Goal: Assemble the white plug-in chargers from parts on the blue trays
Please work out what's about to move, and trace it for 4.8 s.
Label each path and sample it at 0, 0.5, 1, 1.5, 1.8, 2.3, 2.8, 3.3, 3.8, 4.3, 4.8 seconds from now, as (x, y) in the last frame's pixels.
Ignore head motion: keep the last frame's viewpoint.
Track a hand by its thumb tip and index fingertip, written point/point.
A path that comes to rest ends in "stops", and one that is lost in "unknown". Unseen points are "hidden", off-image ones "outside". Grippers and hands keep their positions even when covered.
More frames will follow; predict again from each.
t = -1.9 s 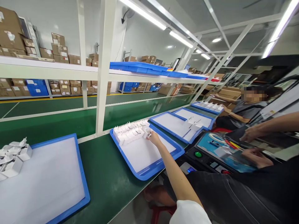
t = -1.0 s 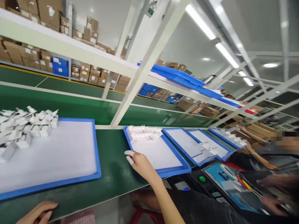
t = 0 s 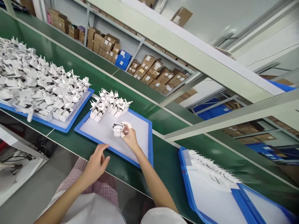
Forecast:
white plug-in charger: (119, 129) (128, 177) (128, 178) (127, 178) (127, 177) (127, 177) (126, 173) (126, 174) (127, 164) (123, 165) (122, 165)
left hand: (109, 156)/(110, 146) (120, 171)/(130, 164) (120, 169)/(131, 165) (117, 169)/(132, 164) (118, 170)/(133, 165) (118, 169)/(132, 163) (118, 169)/(128, 160) (119, 172)/(124, 161) (122, 171)/(124, 167) (121, 170)/(120, 159) (120, 169)/(124, 161)
right hand: (121, 133)/(119, 124) (129, 170)/(130, 168) (128, 170)/(128, 170) (129, 171)/(130, 169) (129, 172)/(132, 170) (128, 171)/(130, 167) (136, 171)/(134, 163) (123, 176)/(131, 167) (131, 164)/(131, 163) (127, 169)/(126, 165) (127, 170)/(123, 164)

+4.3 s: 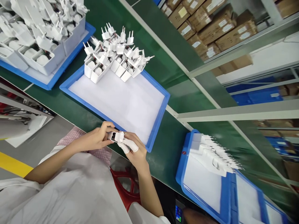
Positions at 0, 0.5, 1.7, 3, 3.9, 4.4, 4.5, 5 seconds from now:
white plug-in charger: (116, 137) (115, 137) (119, 142) (121, 141) (123, 146) (124, 149) (124, 150) (128, 150)
left hand: (113, 141)/(115, 130) (112, 141)/(120, 132) (121, 137)/(122, 136) (120, 137)/(123, 137) (108, 128)/(109, 128) (114, 132)/(115, 133) (120, 135)/(121, 137) (131, 144)/(129, 145)

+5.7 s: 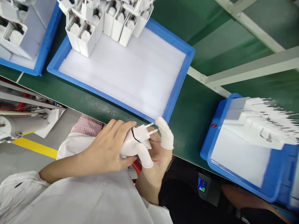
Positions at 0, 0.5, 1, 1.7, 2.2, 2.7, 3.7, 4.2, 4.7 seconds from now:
white plug-in charger: (134, 141) (131, 141) (127, 141) (123, 136) (121, 138) (120, 142) (134, 139) (129, 141) (121, 126)
left hand: (134, 152)/(136, 126) (121, 149)/(135, 140) (122, 146)/(127, 140) (121, 141)/(126, 132) (117, 149)/(122, 122) (120, 153)/(128, 134) (133, 150)/(148, 121) (129, 150)/(141, 126) (123, 118)/(125, 118)
right hand: (137, 142)/(154, 121) (142, 141)/(150, 124) (130, 140)/(140, 129) (126, 151)/(146, 130) unknown

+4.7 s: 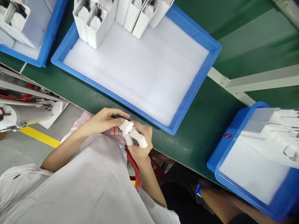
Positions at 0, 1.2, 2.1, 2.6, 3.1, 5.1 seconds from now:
white plug-in charger: (127, 128) (129, 123) (136, 149) (123, 133) (127, 127) outside
left hand: (129, 120)/(132, 119) (128, 122)/(128, 121) (119, 110)/(122, 112) (123, 122)/(125, 121) (127, 112)/(127, 113) unknown
right hand: (126, 132)/(129, 124) (126, 130)/(129, 119) (126, 131)/(125, 128) (125, 126)/(122, 120) (123, 121)/(127, 112) outside

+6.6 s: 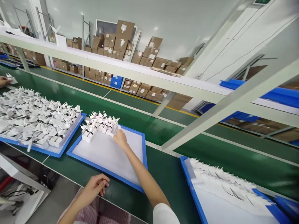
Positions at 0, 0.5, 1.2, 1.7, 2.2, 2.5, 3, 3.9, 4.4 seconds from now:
white plug-in charger: (114, 132) (116, 137) (119, 201) (118, 199) (119, 203) (119, 206) (118, 206) (118, 196) (119, 195)
left hand: (106, 178)/(109, 182) (105, 178)/(107, 175) (115, 198)/(123, 191) (114, 197)/(123, 189) (111, 201)/(122, 190) (110, 204)/(122, 193) (108, 203)/(122, 192) (113, 195)/(124, 189) (113, 196)/(123, 188)
right hand: (114, 135)/(116, 132) (116, 142)/(114, 136) (124, 194)/(122, 191) (122, 191)/(121, 189) (122, 191)/(120, 191) (122, 195)/(121, 195) (122, 194)/(122, 194) (127, 193)/(125, 189) (117, 200)/(124, 204)

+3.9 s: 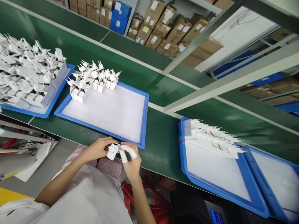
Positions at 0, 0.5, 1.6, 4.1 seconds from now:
right hand: (123, 149)/(121, 146) (113, 154)/(120, 157) (120, 153)/(116, 151) (117, 150)/(120, 145)

